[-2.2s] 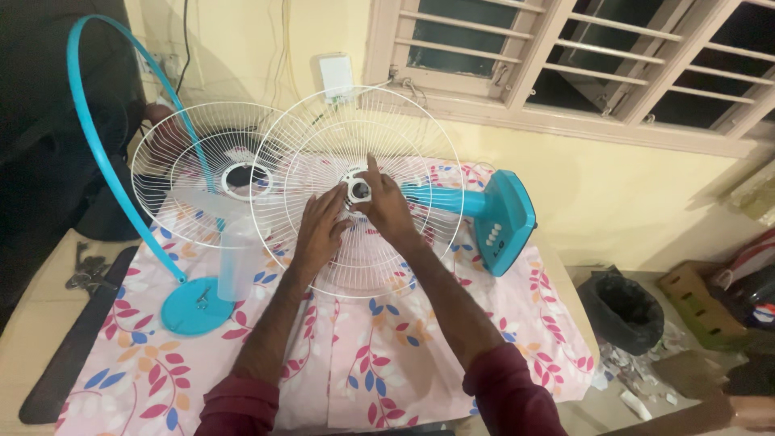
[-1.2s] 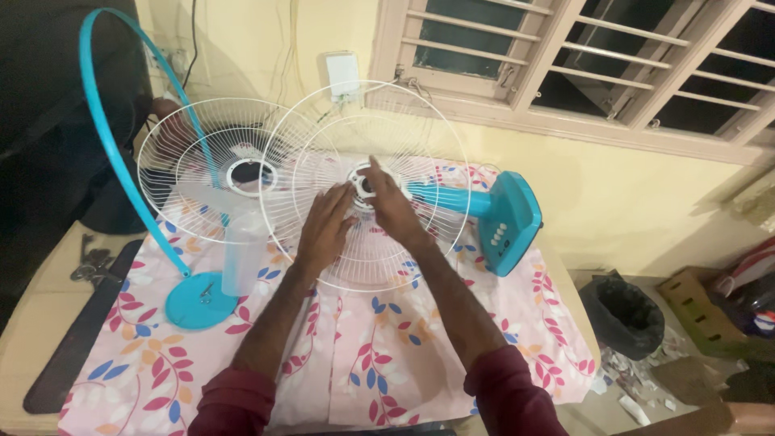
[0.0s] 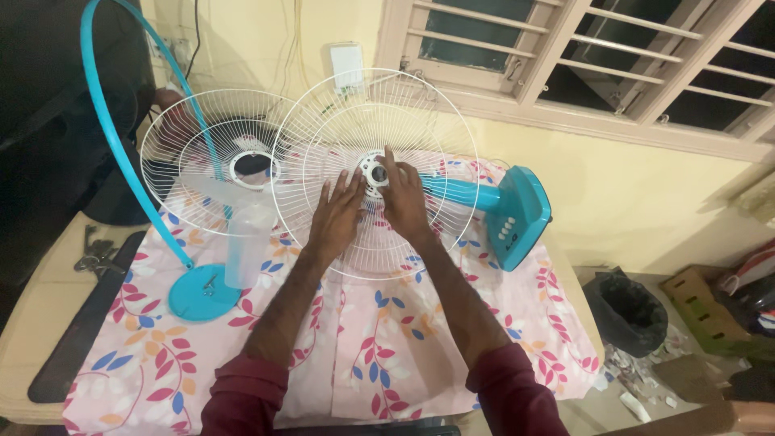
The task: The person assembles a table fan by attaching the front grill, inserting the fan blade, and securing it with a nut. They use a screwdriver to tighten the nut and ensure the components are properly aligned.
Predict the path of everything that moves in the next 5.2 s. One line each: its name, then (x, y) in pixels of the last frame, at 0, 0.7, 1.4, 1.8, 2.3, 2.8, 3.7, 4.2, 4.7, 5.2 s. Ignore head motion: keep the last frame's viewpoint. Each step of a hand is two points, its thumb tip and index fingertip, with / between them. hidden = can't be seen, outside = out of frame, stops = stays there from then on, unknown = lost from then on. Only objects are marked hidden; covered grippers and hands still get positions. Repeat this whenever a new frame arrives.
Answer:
white wire rear fan grill: (375, 174) (376, 174) (377, 193) (379, 188) (377, 189) (375, 192) (374, 191) (382, 183) stops
white plastic locking ring nut: (378, 174) (374, 173) (383, 192) (384, 183) (383, 188) (382, 190) (381, 190) (391, 183) stops
left hand: (364, 212)/(363, 178) (363, 211)/(362, 179) (380, 226)/(367, 195) (378, 223)/(369, 188) (371, 230)/(367, 194) (369, 232)/(365, 199) (367, 229)/(363, 197) (371, 221)/(375, 184) (347, 210)/(346, 176) (310, 211)/(292, 198)
right hand: (381, 193)/(388, 149) (376, 190)/(370, 154) (383, 205)/(382, 168) (383, 199)/(388, 154) (376, 206)/(393, 163) (379, 208)/(389, 160) (382, 209)/(389, 161) (388, 200)/(406, 161) (382, 200)/(388, 167) (380, 203)/(381, 171)

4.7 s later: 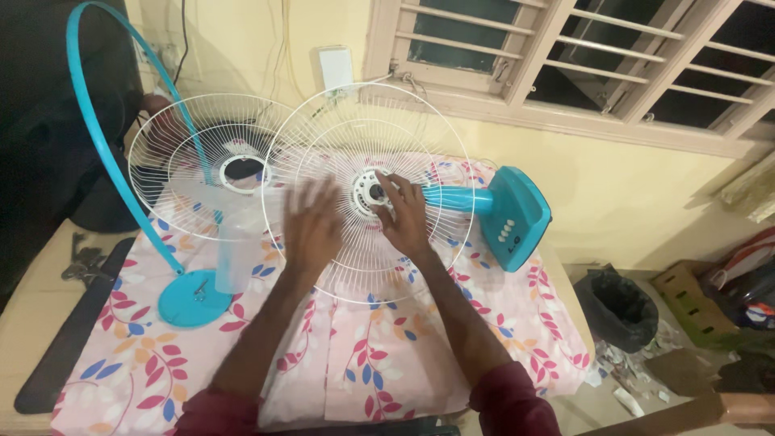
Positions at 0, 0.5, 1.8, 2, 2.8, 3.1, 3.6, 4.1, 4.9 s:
left hand: (339, 216)/(337, 182) (302, 218)/(284, 205) (297, 212)/(278, 202) (297, 213)/(268, 199) (326, 217)/(327, 189) (368, 223)/(359, 191) (367, 225)/(365, 196) stops

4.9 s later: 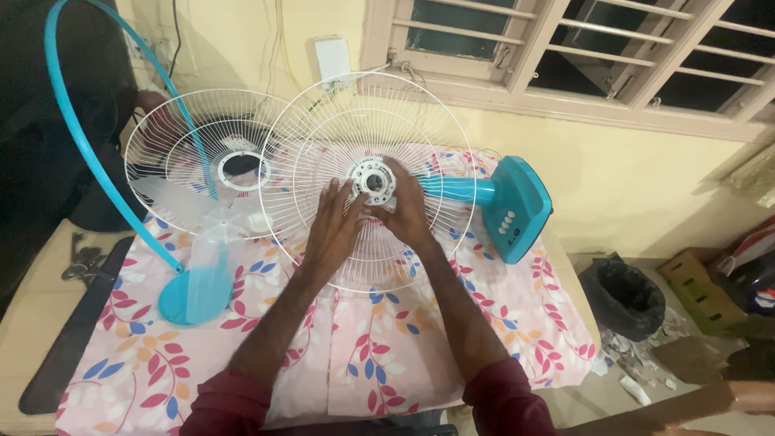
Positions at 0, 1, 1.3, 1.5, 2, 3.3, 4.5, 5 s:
left hand: (365, 222)/(364, 193) (363, 222)/(357, 189) (363, 218)/(357, 183) (362, 220)/(356, 181) (364, 217)/(355, 181) (362, 219)/(353, 184) (361, 220)/(345, 179) (358, 219)/(346, 178)
right hand: (365, 211)/(388, 165) (364, 210)/(386, 171) (366, 214)/(385, 159) (365, 213)/(380, 166) (370, 197)/(377, 162) (371, 195)/(390, 149) (354, 180)/(388, 140) (359, 186)/(383, 152)

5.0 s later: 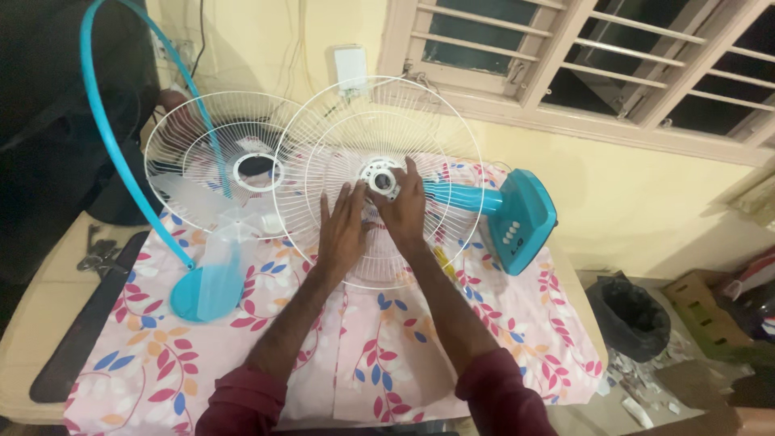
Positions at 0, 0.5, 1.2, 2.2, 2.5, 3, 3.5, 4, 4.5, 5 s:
left hand: (368, 224)/(360, 182) (377, 225)/(365, 182) (375, 227)/(364, 183) (388, 266)/(371, 248) (387, 261)/(371, 249) (389, 260)/(375, 251) (389, 261)/(377, 247) (387, 260)/(375, 252) (386, 259)/(375, 253) (379, 250)/(373, 249)
right hand: (371, 191)/(397, 159) (385, 197)/(400, 149) (372, 192)/(398, 151) (372, 170)/(401, 153) (367, 191)/(388, 152) (368, 188)/(382, 157) (366, 179)/(399, 150) (373, 192)/(385, 155) (367, 183)/(390, 161) (384, 205)/(399, 176)

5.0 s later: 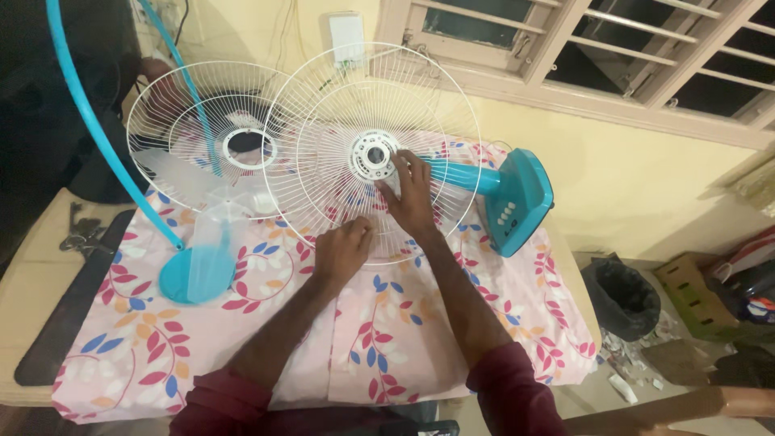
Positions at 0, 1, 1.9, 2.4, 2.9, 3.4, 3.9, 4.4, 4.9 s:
white wire rear fan grill: (373, 154) (369, 157) (371, 156) (366, 159) (387, 170) (396, 182) (395, 183) (391, 180) (388, 178)
white plastic locking ring nut: (375, 155) (371, 157) (376, 158) (391, 177) stops
left hand: (372, 231)/(365, 230) (368, 238)/(353, 190) (365, 228)/(351, 193) (298, 203)/(260, 179) (291, 187)/(286, 214) (297, 186)/(290, 203) (268, 179)/(274, 190) (274, 210)/(274, 189) (272, 202)/(269, 183)
right hand: (376, 184)/(392, 154) (366, 174)/(387, 127) (361, 186)/(384, 146) (475, 202)/(487, 206) (485, 202)/(472, 201) (485, 209)/(496, 208) (477, 211)/(494, 214) (478, 211)/(487, 208) (483, 209)/(484, 210)

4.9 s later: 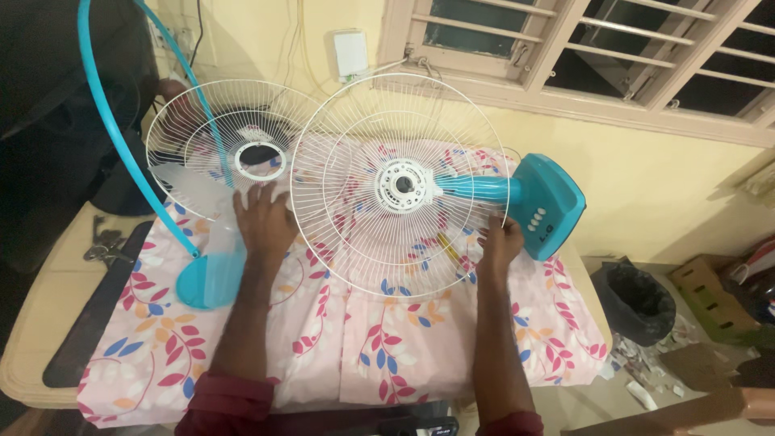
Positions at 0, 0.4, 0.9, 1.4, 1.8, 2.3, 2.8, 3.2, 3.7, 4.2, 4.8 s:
translucent three-wing fan blade: (230, 211) (230, 208) (229, 208) (282, 210) (388, 219) (432, 198) (412, 198) (405, 189) (409, 189) stops
left hand: (287, 210)/(285, 192) (280, 211)/(261, 181) (277, 179)/(279, 163) (329, 198)/(354, 191) (402, 210)/(433, 201) (375, 192)/(372, 166) (389, 226)/(388, 200) (382, 218)/(381, 189) (385, 216)/(384, 189) stops
right hand: (495, 216)/(496, 217) (489, 218)/(494, 215) (484, 218)/(490, 216) (483, 216)/(495, 213) (427, 237)/(461, 196) (465, 213)/(456, 208) (435, 212)/(439, 193) (420, 211)/(431, 189) (432, 205)/(437, 199) (431, 205)/(440, 192) (430, 199)/(439, 192)

